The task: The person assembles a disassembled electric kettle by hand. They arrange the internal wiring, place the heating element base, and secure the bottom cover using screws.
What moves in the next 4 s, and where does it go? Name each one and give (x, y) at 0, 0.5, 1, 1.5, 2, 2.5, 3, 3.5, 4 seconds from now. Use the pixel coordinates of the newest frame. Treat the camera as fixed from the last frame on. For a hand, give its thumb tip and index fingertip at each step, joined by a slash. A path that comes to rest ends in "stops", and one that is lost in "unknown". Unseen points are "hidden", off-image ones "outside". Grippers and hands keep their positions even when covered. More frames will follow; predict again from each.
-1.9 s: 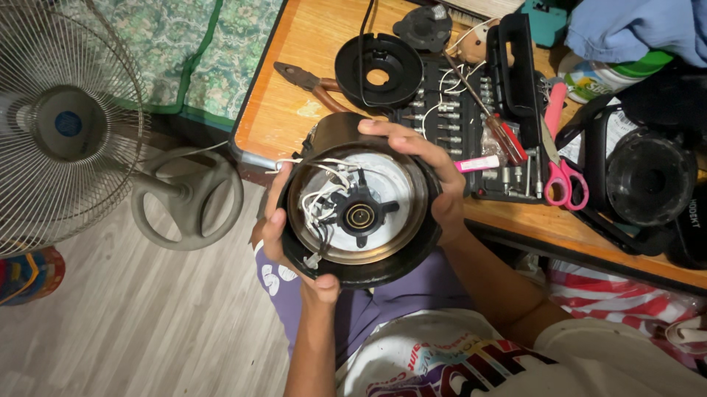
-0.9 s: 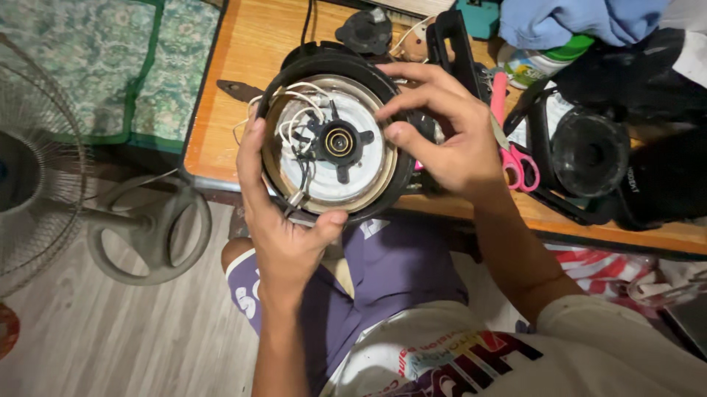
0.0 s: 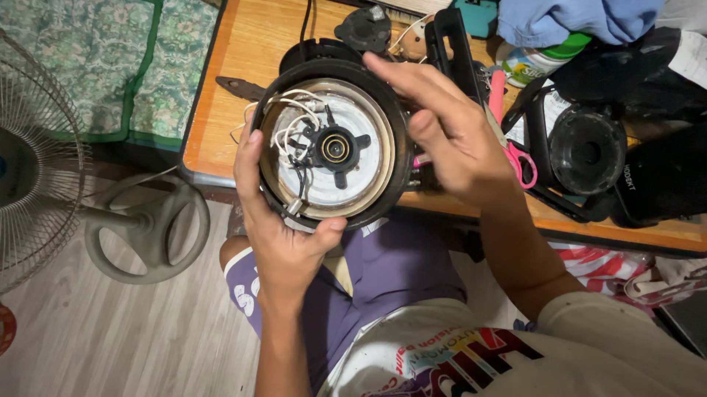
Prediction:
black electric kettle body: (330, 143) (338, 149) (331, 158) (339, 158) (341, 181) stops
left hand: (350, 226)/(252, 143) (368, 233)/(273, 144) (368, 232)/(273, 145) (351, 241)/(256, 157) (348, 265)/(259, 189) (337, 241)/(263, 193) (296, 246)/(293, 223) (305, 245)/(298, 219) (314, 248)/(307, 220)
right hand: (406, 116)/(379, 68) (311, 210)/(254, 95) (296, 208)/(252, 105) (454, 92)/(363, 40) (448, 111)/(354, 89) (439, 122)/(357, 100) (430, 123)/(349, 106) unknown

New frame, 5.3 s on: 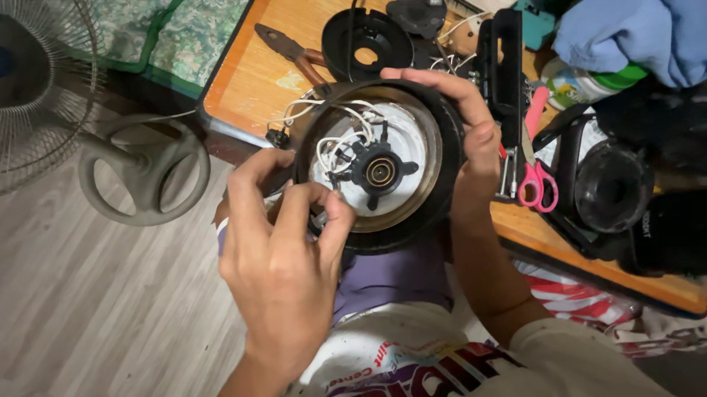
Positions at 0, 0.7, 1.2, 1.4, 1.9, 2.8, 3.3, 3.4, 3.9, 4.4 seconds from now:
left hand: (334, 199)/(318, 194) (338, 195)/(322, 182) (339, 193)/(325, 186) (339, 196)/(326, 185) (332, 208)/(325, 197) (322, 221)/(317, 209) (321, 217)/(314, 204) (321, 216)/(315, 202) (320, 213)/(313, 203) (322, 209)/(315, 198)
right hand: (496, 123)/(415, 84) (495, 119)/(420, 82) (495, 122)/(423, 84) (490, 124)/(421, 84) (468, 146)/(415, 96) (456, 171)/(410, 118) (465, 167)/(410, 113) (468, 164)/(409, 111) (468, 170)/(412, 111) (468, 159)/(414, 103)

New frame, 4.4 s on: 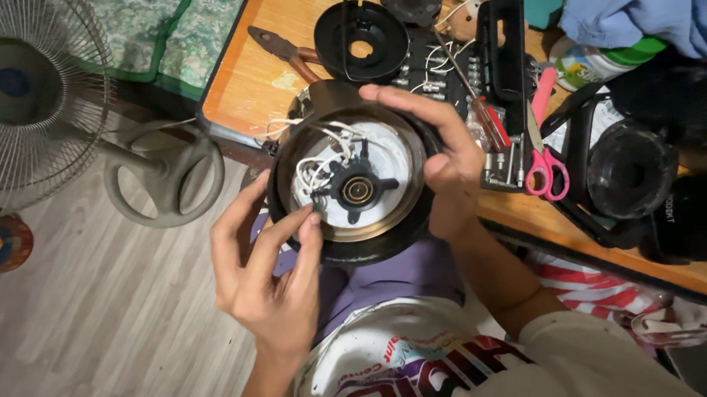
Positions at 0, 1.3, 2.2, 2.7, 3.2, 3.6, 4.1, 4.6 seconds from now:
black electric kettle body: (353, 176) (354, 140) (344, 124) (344, 124) (351, 138) (350, 155) (347, 165) (337, 172)
left hand: (310, 215)/(301, 205) (345, 237)/(257, 197) (358, 232)/(285, 183) (364, 233)/(290, 187) (351, 242)/(291, 199) (324, 247)/(288, 218) (298, 230)/(279, 225) (305, 208)/(288, 207)
right hand: (444, 159)/(394, 103) (438, 97)/(397, 51) (437, 68)/(393, 37) (439, 71)/(396, 39) (443, 91)/(408, 52) (441, 115)/(408, 67) (434, 135)/(408, 75) (426, 146)/(401, 80)

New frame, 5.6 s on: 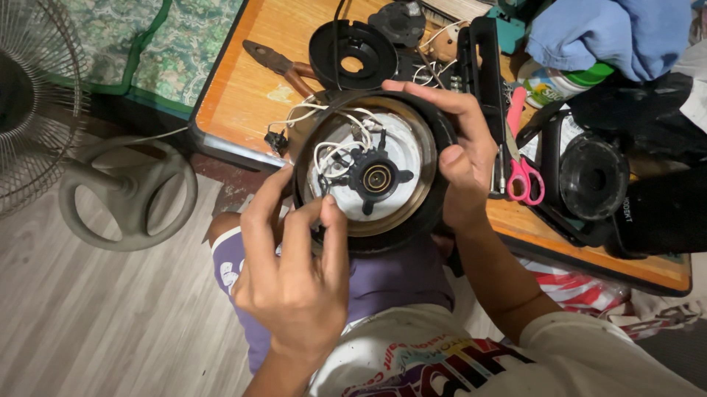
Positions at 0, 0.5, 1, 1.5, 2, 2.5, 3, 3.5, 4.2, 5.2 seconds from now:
black electric kettle body: (373, 171) (374, 172) (365, 170) (331, 179) (357, 165) (376, 162) (388, 162) (406, 171) (374, 121) (387, 123)
small black switch on white wires: (276, 140) (276, 140) (276, 140) (276, 140) (276, 140) (276, 140) (276, 140) (276, 140) (276, 140) (292, 107)
left hand: (326, 197)/(318, 205) (329, 200)/(318, 207) (320, 207)/(314, 190) (323, 199)/(319, 170) (328, 203)/(326, 164) (334, 203)/(332, 162) (323, 212)/(329, 177) (311, 229)/(318, 193) (255, 211)/(240, 187) (284, 108)/(288, 91)
right hand: (451, 148)/(417, 94) (451, 150)/(414, 98) (462, 135)/(420, 88) (462, 107)/(424, 73) (462, 114)/(422, 74) (461, 119)/(418, 72) (463, 123)/(419, 80) (469, 138)/(424, 91) (520, 38)/(462, 26) (524, 38)/(474, 28)

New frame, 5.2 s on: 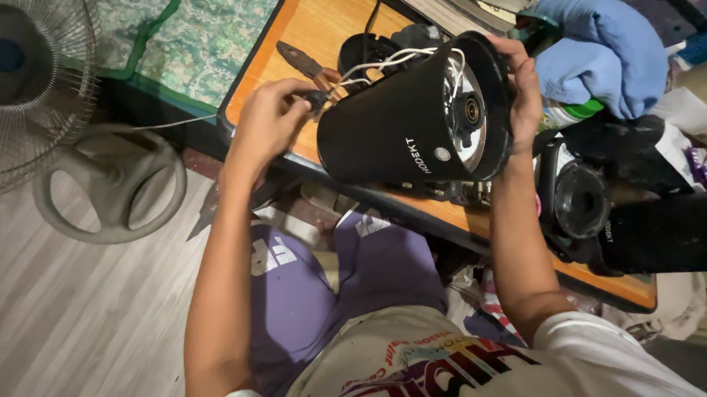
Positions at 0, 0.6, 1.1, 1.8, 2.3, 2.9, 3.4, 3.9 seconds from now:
black electric kettle body: (418, 112) (395, 105) (383, 103) (389, 95) stops
small black switch on white wires: (313, 101) (248, 153) (248, 174) (259, 218) (261, 220) (264, 228) (271, 232) (276, 199)
left hand: (305, 102)/(310, 87) (247, 169)/(231, 151) (256, 187)/(233, 172) (263, 232)/(243, 221) (266, 235)/(247, 221) (274, 238)/(252, 228) (278, 245)/(255, 230) (268, 212)/(258, 195)
right hand: (535, 57)/(490, 46) (494, 18)/(438, 25) (500, 26)/(464, 9) (372, 174)/(411, 119) (398, 149)/(441, 101) (403, 257)/(401, 250) (399, 253)/(395, 249) (387, 254)/(386, 253)

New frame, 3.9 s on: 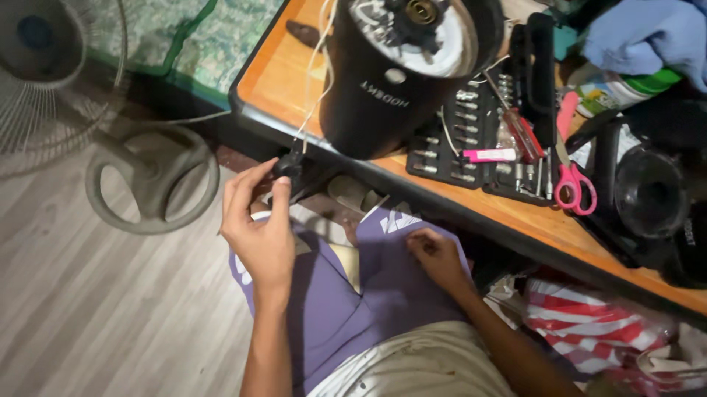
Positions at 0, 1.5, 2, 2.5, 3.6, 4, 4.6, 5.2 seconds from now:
small black switch on white wires: (289, 167) (282, 106) (292, 100) stops
left hand: (282, 181)/(272, 163) (289, 103)/(287, 92) stops
right hand: (409, 243)/(408, 242) (463, 202)/(468, 199) (460, 199)/(463, 198) (457, 198)/(460, 197) (454, 199)/(457, 198) (453, 200)/(455, 201) (452, 197)/(453, 199) (456, 182)/(467, 164)

